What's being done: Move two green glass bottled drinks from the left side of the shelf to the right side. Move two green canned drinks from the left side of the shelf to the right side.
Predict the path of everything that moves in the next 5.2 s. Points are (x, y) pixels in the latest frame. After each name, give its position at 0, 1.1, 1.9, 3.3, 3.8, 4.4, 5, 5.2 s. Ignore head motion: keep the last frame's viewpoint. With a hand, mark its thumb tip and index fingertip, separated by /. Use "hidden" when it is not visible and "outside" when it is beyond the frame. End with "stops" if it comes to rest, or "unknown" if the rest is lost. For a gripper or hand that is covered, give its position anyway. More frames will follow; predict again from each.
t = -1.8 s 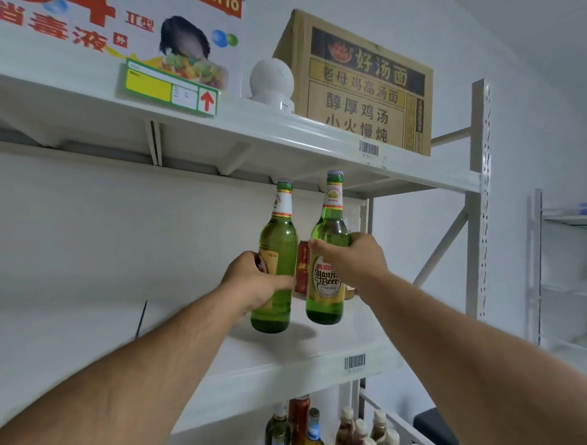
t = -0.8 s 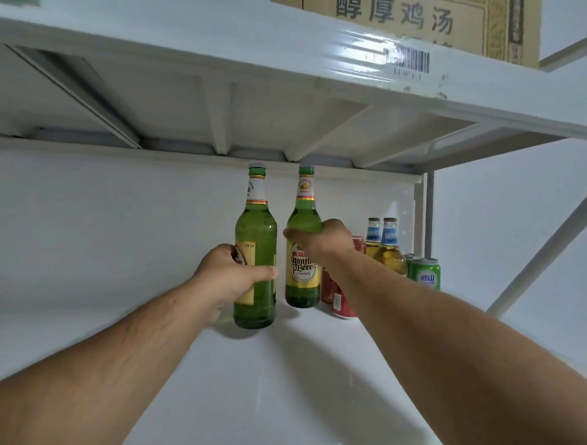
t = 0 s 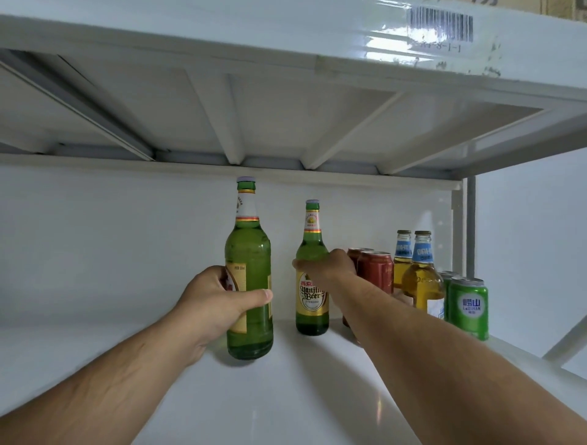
green glass beer bottle: (249, 277) (301, 274) (321, 283) (314, 275) stops
green glass beer bottle: (312, 273) (310, 255) stops
left hand: (270, 297)/(257, 283) (325, 299)/(305, 279) (345, 301)/(317, 286) outside unknown
right hand: (292, 261)/(318, 263) (337, 252)/(349, 243) (361, 284)/(362, 271) (15, 397)/(89, 339) outside outside outside outside

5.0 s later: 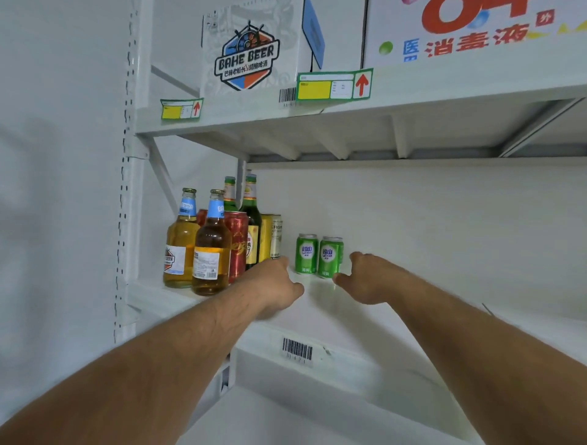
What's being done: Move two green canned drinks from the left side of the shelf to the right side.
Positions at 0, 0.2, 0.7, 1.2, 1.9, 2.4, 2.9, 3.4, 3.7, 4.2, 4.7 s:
green drink can: (306, 253) (306, 253) (306, 253) (305, 253) (323, 240) (380, 256) (471, 279) outside hidden hidden hidden
green drink can: (330, 257) (330, 257) (330, 257) (330, 257) (361, 240) (427, 249) (583, 276) outside hidden hidden hidden
left hand: (302, 282)/(286, 253) (307, 273)/(293, 255) (309, 258)/(301, 246) (317, 263)/(307, 256) (334, 252)/(325, 242) (395, 273)/(381, 257) (495, 303)/(470, 276) outside unknown
right hand: (334, 272)/(349, 266) (333, 268)/(350, 269) (328, 250)/(348, 247) (316, 244)/(325, 250) (347, 225)/(357, 229) (410, 227)/(425, 236) (547, 239)/outside outside unknown

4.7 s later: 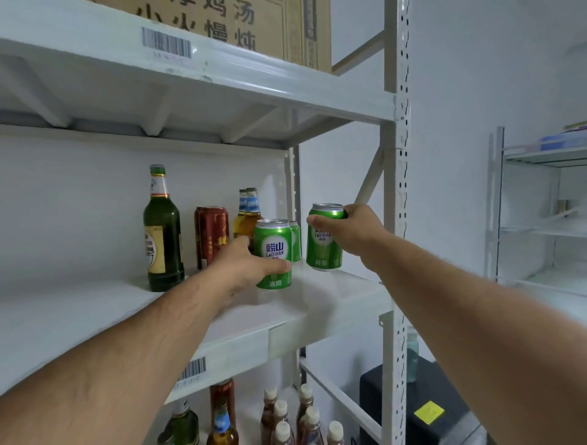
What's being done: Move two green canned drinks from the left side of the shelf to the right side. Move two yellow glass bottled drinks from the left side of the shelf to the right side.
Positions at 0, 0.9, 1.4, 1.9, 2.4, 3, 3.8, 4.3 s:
green drink can: (273, 254) (285, 245) (292, 247) (318, 246) (323, 247) (333, 239) hidden hidden
green drink can: (325, 237) (302, 245) (302, 245) (299, 225) (299, 225) (299, 225) hidden hidden
left hand: (292, 269)/(272, 249) (290, 259)/(276, 245) (295, 262)/(280, 246) (323, 260)/(304, 246) (329, 260)/(309, 248) (274, 278)/(256, 256) unknown
right hand: (309, 216)/(325, 225) (286, 236)/(295, 237) (305, 222)/(311, 226) (330, 228)/(334, 230) (343, 230)/(348, 231) (286, 250)/(282, 255) unknown

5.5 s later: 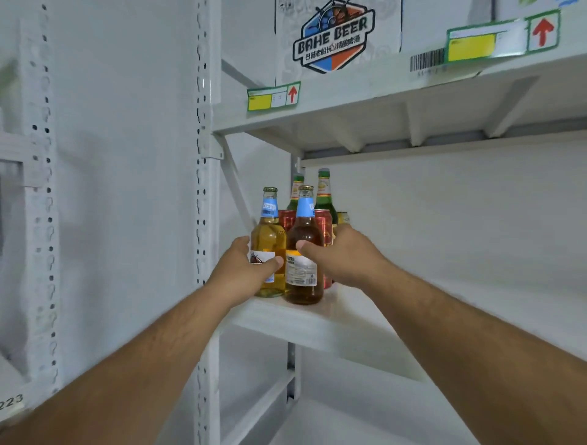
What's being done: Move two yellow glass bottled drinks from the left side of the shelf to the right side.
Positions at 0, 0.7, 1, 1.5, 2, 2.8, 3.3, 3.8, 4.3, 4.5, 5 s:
yellow glass bottle with blue neck label: (267, 248) (261, 247) (259, 246) (263, 239) (365, 260) hidden hidden hidden hidden hidden hidden
yellow glass bottle with blue neck label: (305, 250) (294, 249) (294, 249) (312, 234) (458, 251) hidden hidden hidden hidden hidden hidden
left hand: (280, 256)/(256, 236) (281, 264)/(272, 255) (280, 263)/(270, 253) (289, 265)/(289, 252) (400, 296)/(385, 273) unknown
right hand: (297, 240)/(312, 243) (280, 240)/(300, 242) (283, 240)/(304, 242) (306, 223)/(331, 233) (437, 231)/(465, 241) unknown

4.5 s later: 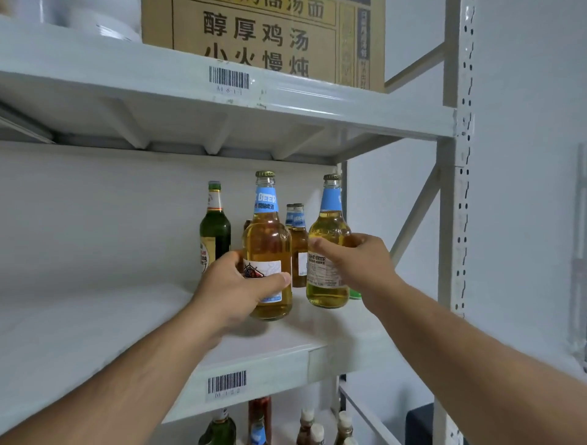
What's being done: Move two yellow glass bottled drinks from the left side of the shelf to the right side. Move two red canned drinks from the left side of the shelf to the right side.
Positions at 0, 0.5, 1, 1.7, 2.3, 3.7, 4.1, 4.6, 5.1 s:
yellow glass bottle with blue neck label: (267, 253) (273, 239) (269, 250) (270, 258) (303, 257) (314, 277) stops
yellow glass bottle with blue neck label: (328, 248) (315, 249) (305, 254) (305, 255) (304, 250) stops
left hand: (289, 277)/(270, 260) (295, 258)/(275, 246) (291, 267)/(270, 255) (291, 273)/(270, 259) (324, 275)/(304, 261) (121, 341)/(75, 297) unknown
right hand: (311, 236)/(325, 242) (300, 242)/(311, 244) (291, 248)/(302, 246) (291, 248)/(301, 249) (332, 260)/(340, 253) (157, 334)/(156, 284) unknown

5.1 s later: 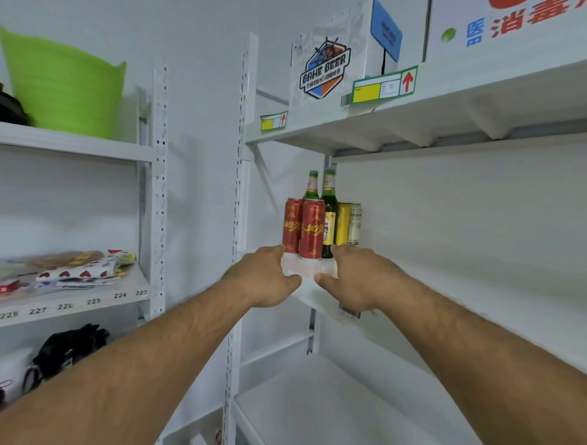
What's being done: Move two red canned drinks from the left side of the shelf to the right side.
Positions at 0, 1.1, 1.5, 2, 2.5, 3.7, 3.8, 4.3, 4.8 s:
tall red drink can: (293, 226) (295, 227) (293, 228) (310, 228) (405, 249) hidden hidden hidden hidden
tall red drink can: (312, 228) (314, 231) (315, 231) (344, 223) (465, 245) hidden hidden hidden hidden
left hand: (300, 272)/(288, 245) (298, 239)/(296, 231) (298, 239)/(296, 231) (311, 240)/(316, 230) (404, 275)/(408, 258) unknown
right hand: (313, 273)/(328, 247) (295, 216)/(309, 218) (299, 213)/(312, 220) (323, 206)/(339, 213) (426, 210)/(453, 223) unknown

